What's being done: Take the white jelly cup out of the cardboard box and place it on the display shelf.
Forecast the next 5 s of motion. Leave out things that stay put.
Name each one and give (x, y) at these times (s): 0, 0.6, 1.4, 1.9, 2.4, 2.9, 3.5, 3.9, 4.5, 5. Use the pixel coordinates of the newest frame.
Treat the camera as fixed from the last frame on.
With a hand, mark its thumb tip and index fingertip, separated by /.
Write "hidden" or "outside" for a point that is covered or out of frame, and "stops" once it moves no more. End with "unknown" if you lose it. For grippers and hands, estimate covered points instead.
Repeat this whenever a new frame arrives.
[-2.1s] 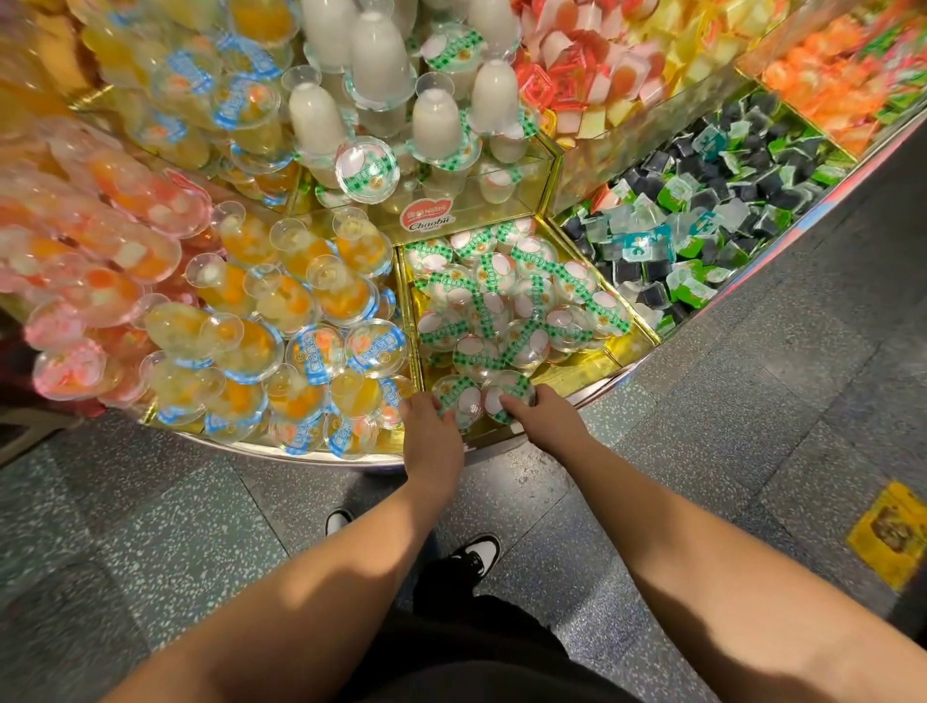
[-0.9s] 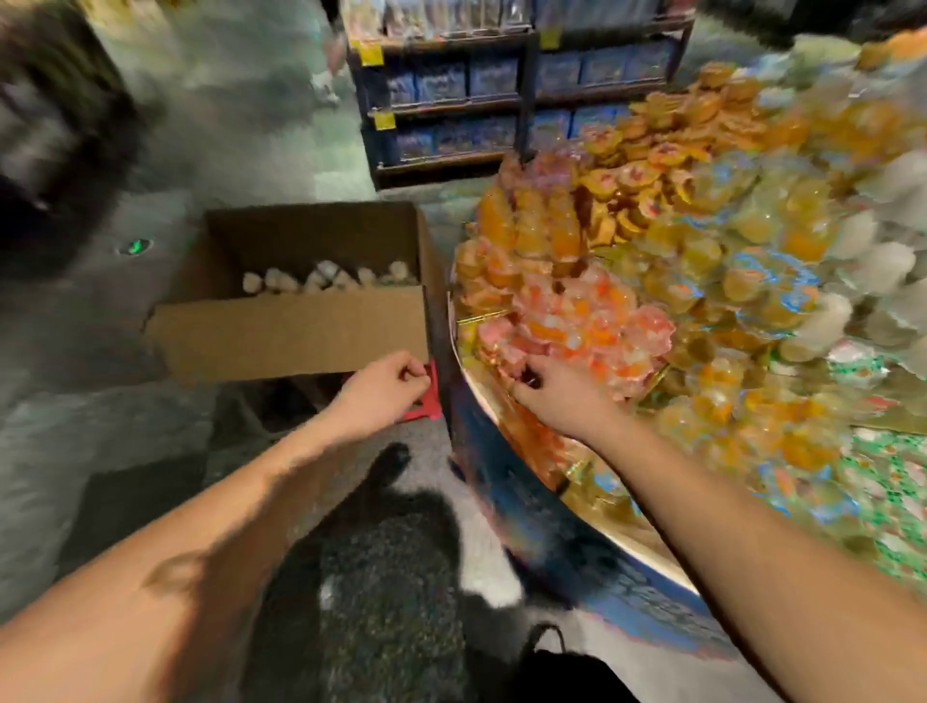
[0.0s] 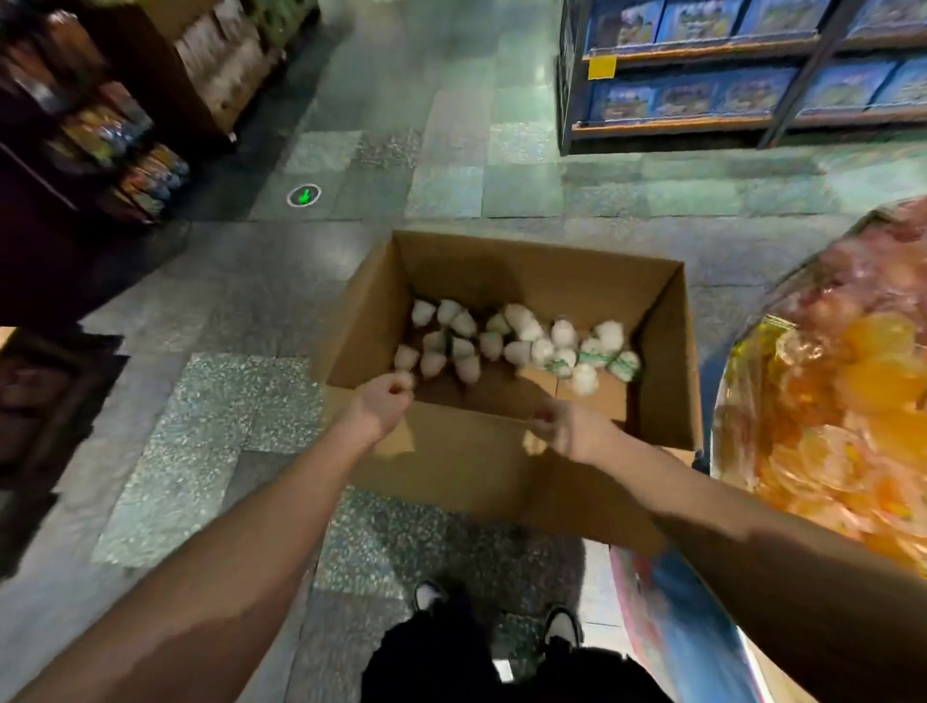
white jelly cup with green lid: (404, 380) (399, 365) (425, 367) (551, 350) outside hidden hidden hidden hidden outside
white jelly cup with green lid: (468, 368) (468, 368) (482, 357) (590, 379) outside hidden hidden hidden hidden hidden
left hand: (406, 393)/(410, 395) (400, 372)/(391, 377) (434, 364)/(416, 371) (544, 377)/(563, 337) outside unknown
right hand: (529, 424)/(536, 425) (472, 360)/(477, 375) (470, 347)/(486, 367) (588, 382)/(590, 377) outside unknown

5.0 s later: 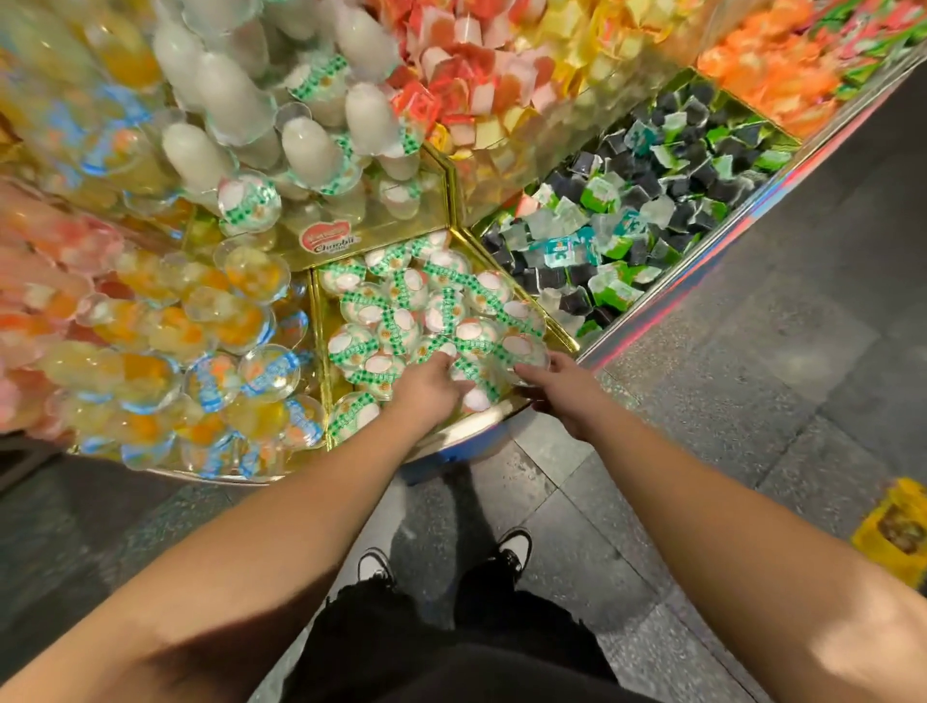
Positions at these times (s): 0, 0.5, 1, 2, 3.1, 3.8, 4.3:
left hand: (473, 378)/(447, 361) (466, 381)/(453, 375) (433, 391)/(438, 365) (108, 429)/(113, 405) outside outside outside
right hand: (515, 369)/(525, 358) (507, 373)/(526, 359) (508, 375)/(527, 363) (215, 368)/(239, 370) outside outside outside

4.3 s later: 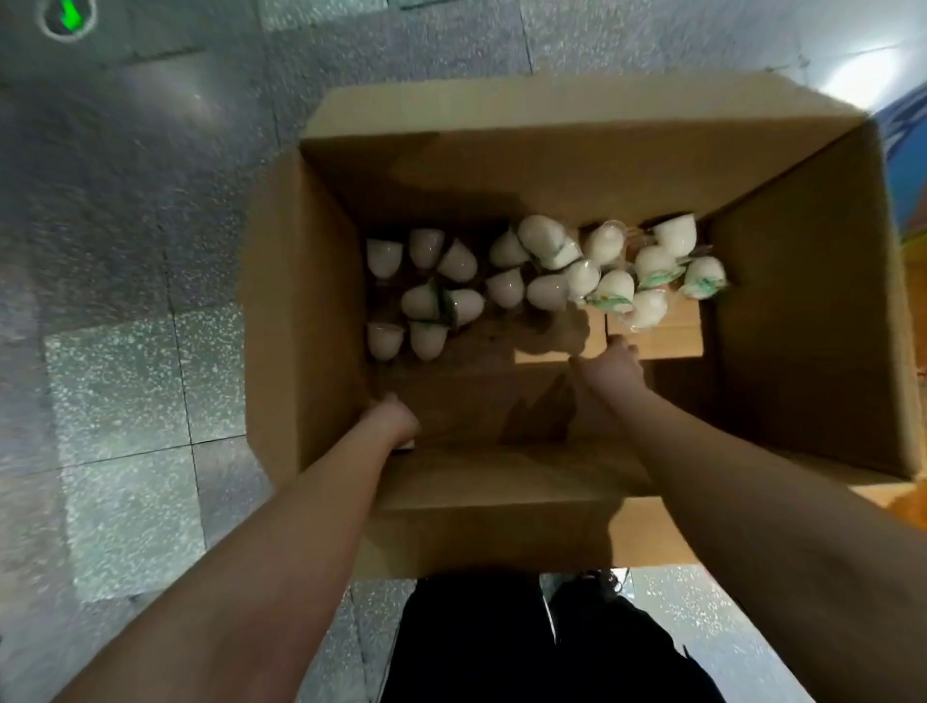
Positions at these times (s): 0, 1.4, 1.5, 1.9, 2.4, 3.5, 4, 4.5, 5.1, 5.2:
white jelly cup with green lid: (403, 433) (587, 350) (679, 364) outside hidden outside outside outside outside outside
white jelly cup with green lid: (646, 309) (701, 334) (816, 366) outside hidden outside outside outside outside outside
left hand: (412, 429)/(393, 404) (579, 312)/(584, 336) (680, 315)/(680, 346) outside unknown
right hand: (574, 353)/(612, 339) (733, 345)/(705, 355) (855, 396)/(808, 388) outside unknown

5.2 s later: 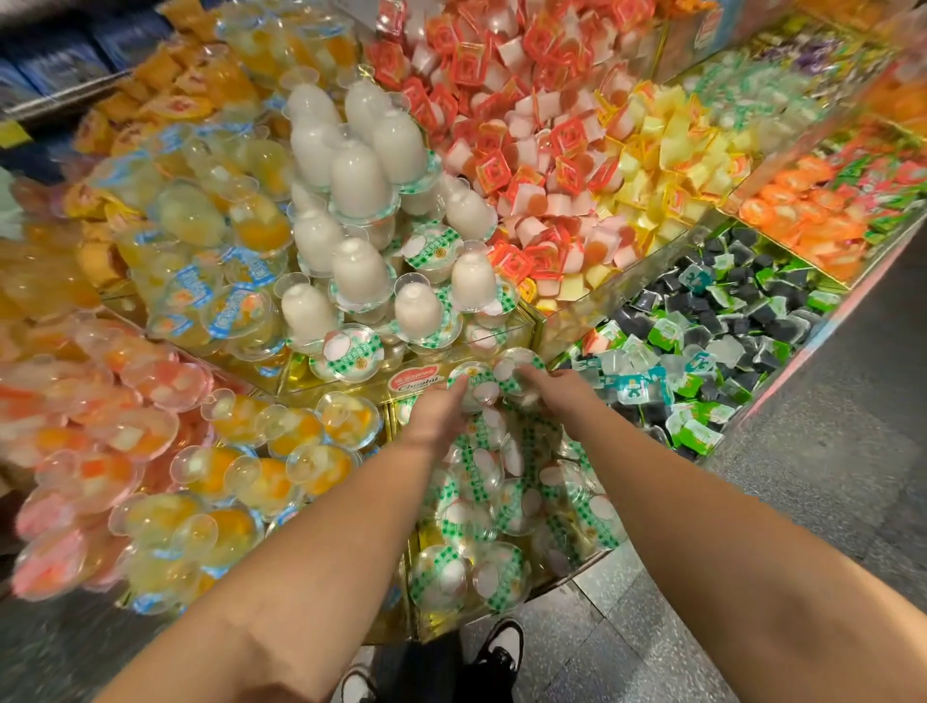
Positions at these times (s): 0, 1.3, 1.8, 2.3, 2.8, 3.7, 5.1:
left hand: (467, 375)/(460, 397) outside outside outside outside outside outside
right hand: (519, 359)/(545, 377) outside outside outside outside outside outside

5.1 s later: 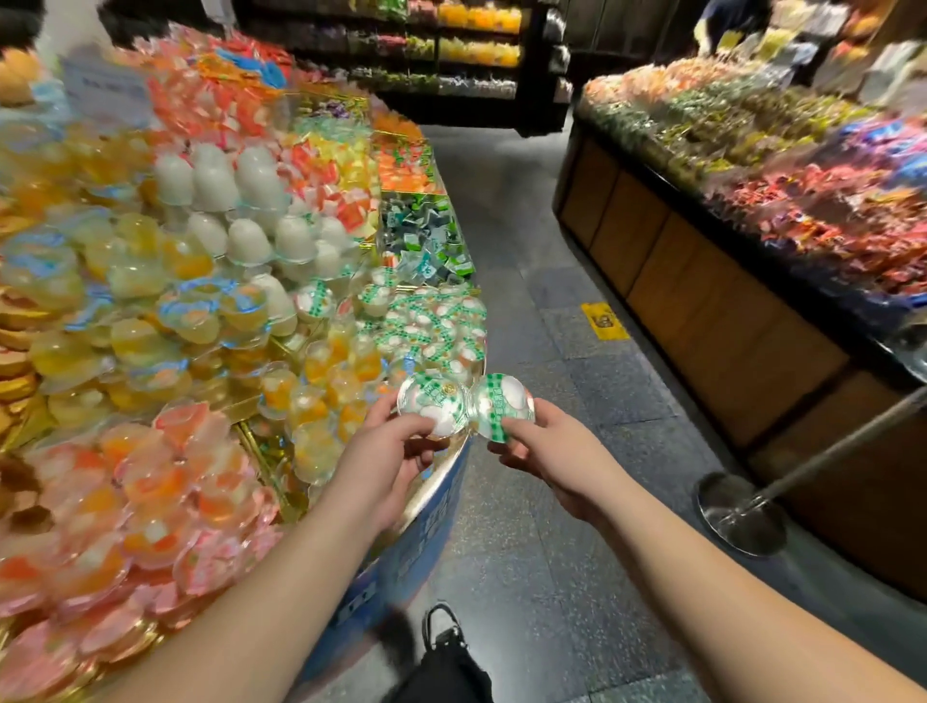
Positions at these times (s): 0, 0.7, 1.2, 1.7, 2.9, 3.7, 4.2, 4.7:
white jelly cup with green lid: (433, 404) (428, 298) (383, 312) (371, 321) (377, 301) hidden hidden hidden
white jelly cup with green lid: (501, 407) (468, 292) (440, 285) (421, 277) (418, 279) hidden hidden hidden
left hand: (435, 423)/(417, 394) (432, 297)/(426, 302) (400, 305)/(394, 318) (388, 317)/(377, 324) (390, 307)/(393, 304) outside outside outside
right hand: (503, 424)/(493, 412) (471, 293)/(466, 287) (447, 290)/(445, 288) (429, 281)/(427, 278) (421, 258)/(428, 266) (124, 660)/(136, 652) outside outside

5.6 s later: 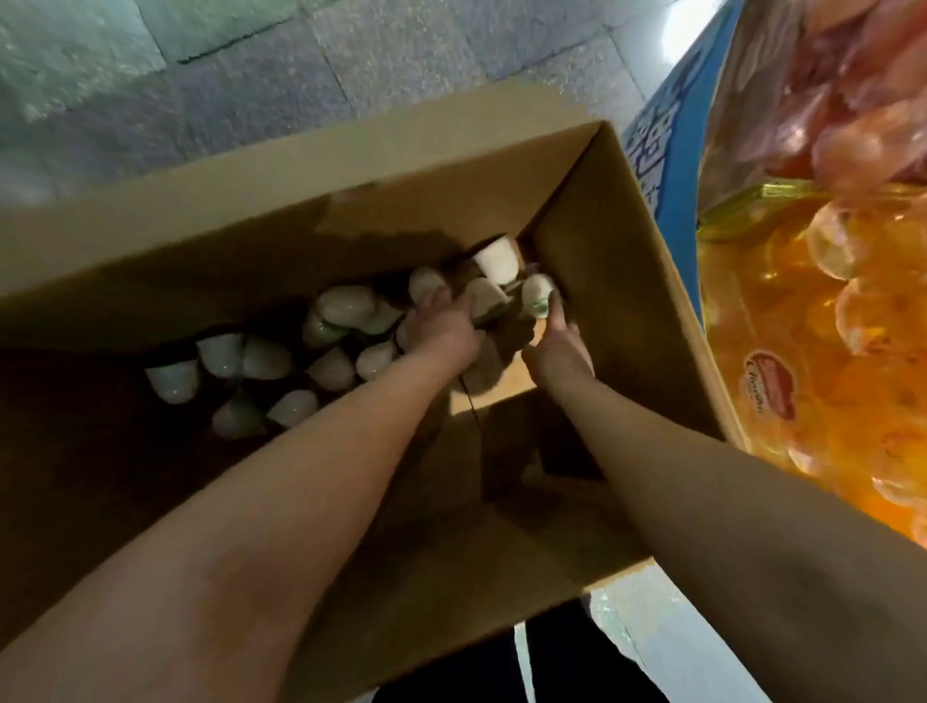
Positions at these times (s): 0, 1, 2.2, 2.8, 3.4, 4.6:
white jelly cup with green lid: (484, 299) (487, 325) outside hidden outside outside
white jelly cup with green lid: (539, 294) (522, 347) outside outside outside outside
right hand: (528, 346)/(559, 290) (531, 363)/(539, 325) unknown

